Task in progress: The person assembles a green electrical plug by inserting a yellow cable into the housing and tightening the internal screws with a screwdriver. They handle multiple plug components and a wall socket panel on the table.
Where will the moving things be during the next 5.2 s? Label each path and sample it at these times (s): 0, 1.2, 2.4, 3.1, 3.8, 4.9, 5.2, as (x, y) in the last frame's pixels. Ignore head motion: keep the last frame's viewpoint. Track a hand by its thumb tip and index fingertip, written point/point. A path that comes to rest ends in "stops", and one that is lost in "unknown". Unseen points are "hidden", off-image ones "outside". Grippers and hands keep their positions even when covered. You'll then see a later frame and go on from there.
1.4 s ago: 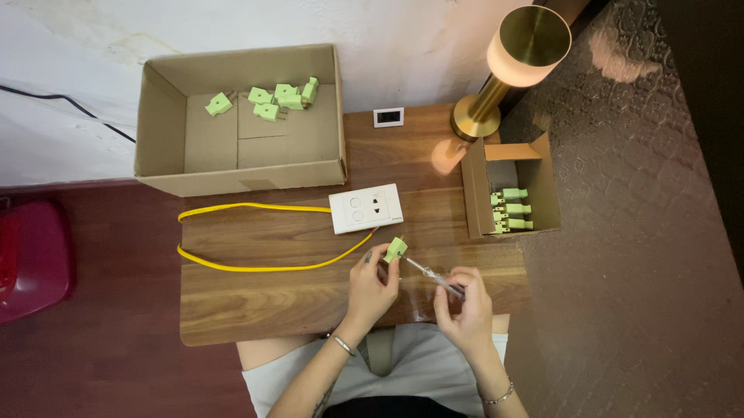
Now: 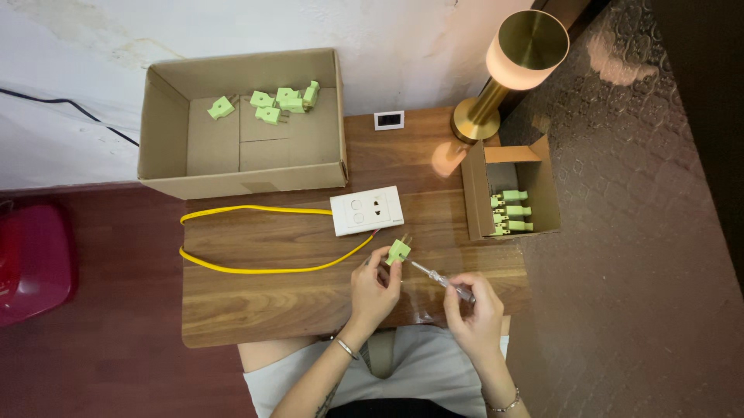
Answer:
clear-handled screwdriver: (442, 280) (439, 278) (440, 278) (439, 278) (430, 278) stops
right hand: (452, 287)/(452, 285) (446, 281)/(446, 280) (444, 285)/(447, 277) (446, 280)/(449, 285) (432, 287)/(440, 284) (433, 289)/(436, 281) (427, 285)/(427, 279)

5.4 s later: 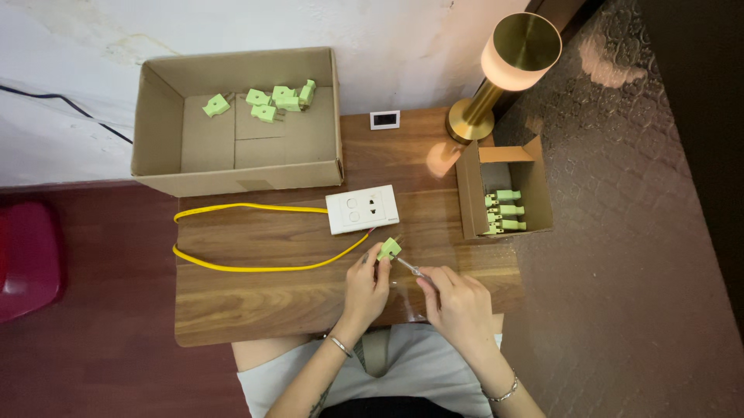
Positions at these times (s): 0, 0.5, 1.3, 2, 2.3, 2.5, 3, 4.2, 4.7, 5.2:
clear-handled screwdriver: (420, 274) (420, 274) (425, 277) (426, 277) (429, 277) (432, 277) (441, 258) (428, 240) (435, 259) (440, 253)
left hand: (385, 259)/(388, 248) (386, 260)/(388, 246) (390, 265)/(392, 252) (389, 264)/(390, 250) (391, 265)/(393, 250) (390, 264)/(392, 251) (386, 265)/(386, 256) (519, 193)/(531, 186) (499, 178)/(506, 184) (490, 185)/(494, 197)
right hand: (423, 278)/(423, 274) (424, 278)/(424, 280) (422, 282)/(425, 281) (424, 277)/(425, 280) (426, 277)/(428, 281) (430, 277)/(431, 281) (448, 261)/(446, 258) (435, 262)/(440, 247) (438, 262)/(441, 246) (437, 256)/(441, 244)

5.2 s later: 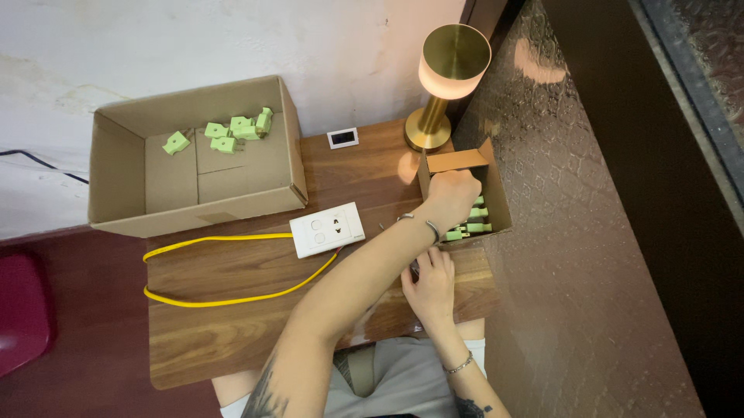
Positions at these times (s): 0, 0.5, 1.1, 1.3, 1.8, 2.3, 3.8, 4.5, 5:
clear-handled screwdriver: (413, 265) (413, 266) (414, 266) (414, 267) (414, 267) (414, 267) (400, 250) stops
green two-pin plug: (176, 143) (176, 143) (176, 143) (176, 143) (176, 143) (176, 143) (176, 143) (185, 139) (264, 184)
left hand: (454, 192)/(458, 204) (453, 200)/(457, 205) (459, 182)/(461, 197) (460, 177)/(462, 194) (462, 181)/(467, 200) (460, 187)/(467, 203) (173, 144)/(172, 141) (185, 151)/(175, 136) (272, 197)/(267, 175)

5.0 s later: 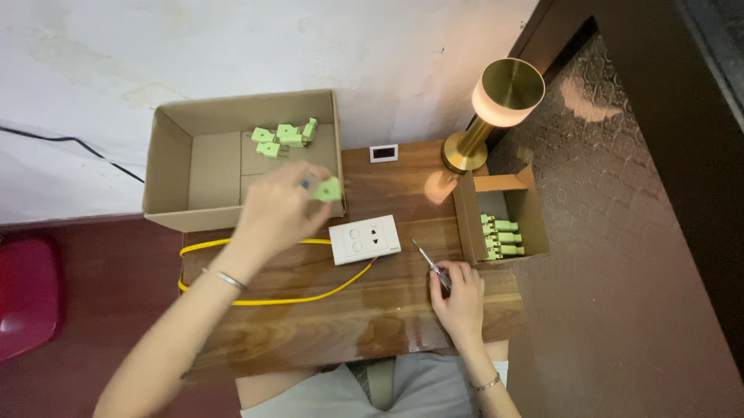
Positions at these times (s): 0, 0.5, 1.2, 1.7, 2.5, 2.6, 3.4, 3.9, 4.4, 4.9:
clear-handled screwdriver: (432, 265) (432, 265) (433, 268) (436, 270) (448, 279) (443, 281) (431, 267) (418, 266) (410, 269) (415, 276)
green two-pin plug: (328, 189) (397, 289) stops
left hand: (328, 203)/(325, 182) (399, 302)/(390, 283) (403, 293)/(396, 275) stops
right hand: (434, 276)/(438, 268) (434, 274)/(437, 268) (438, 277)/(440, 268) (435, 281)/(448, 270) (447, 286)/(452, 279) (443, 285)/(447, 278) (417, 267)/(422, 268) (405, 267)/(412, 258) (399, 274)/(401, 265) (415, 280)/(398, 281)

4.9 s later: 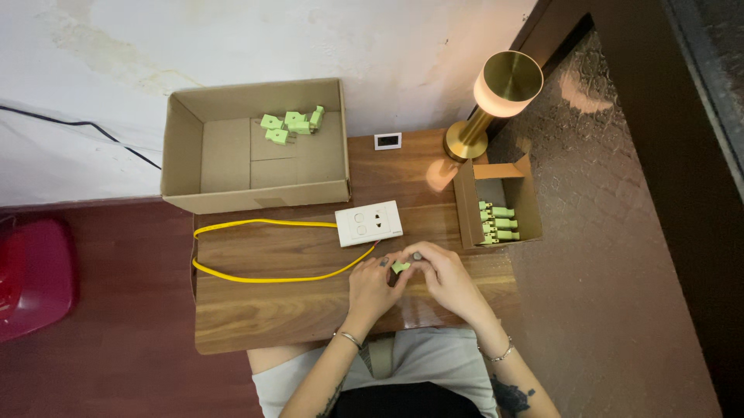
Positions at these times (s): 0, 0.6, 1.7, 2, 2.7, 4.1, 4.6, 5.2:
right hand: (415, 260)/(399, 260) (408, 262)/(412, 254) (415, 256)/(408, 241) (411, 261)/(416, 243) (410, 264)/(420, 238) (415, 258)/(411, 233) (413, 257)/(415, 247) (408, 264)/(410, 237)

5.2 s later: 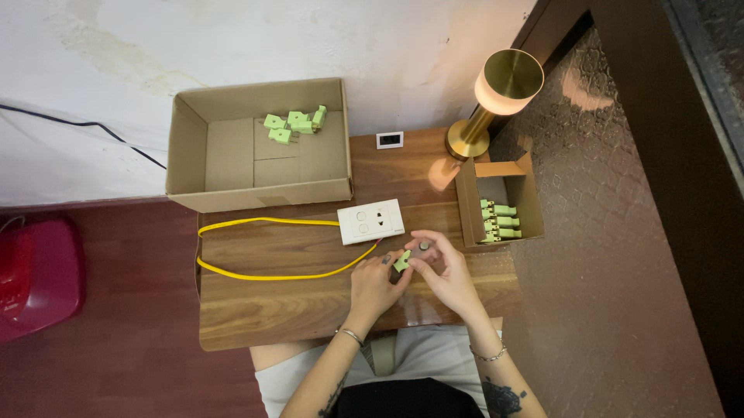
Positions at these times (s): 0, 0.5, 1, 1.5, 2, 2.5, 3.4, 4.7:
right hand: (411, 261)/(413, 233) (418, 253)/(409, 246) (407, 263)/(409, 246) (423, 252)/(410, 238) (410, 258)/(414, 249) stops

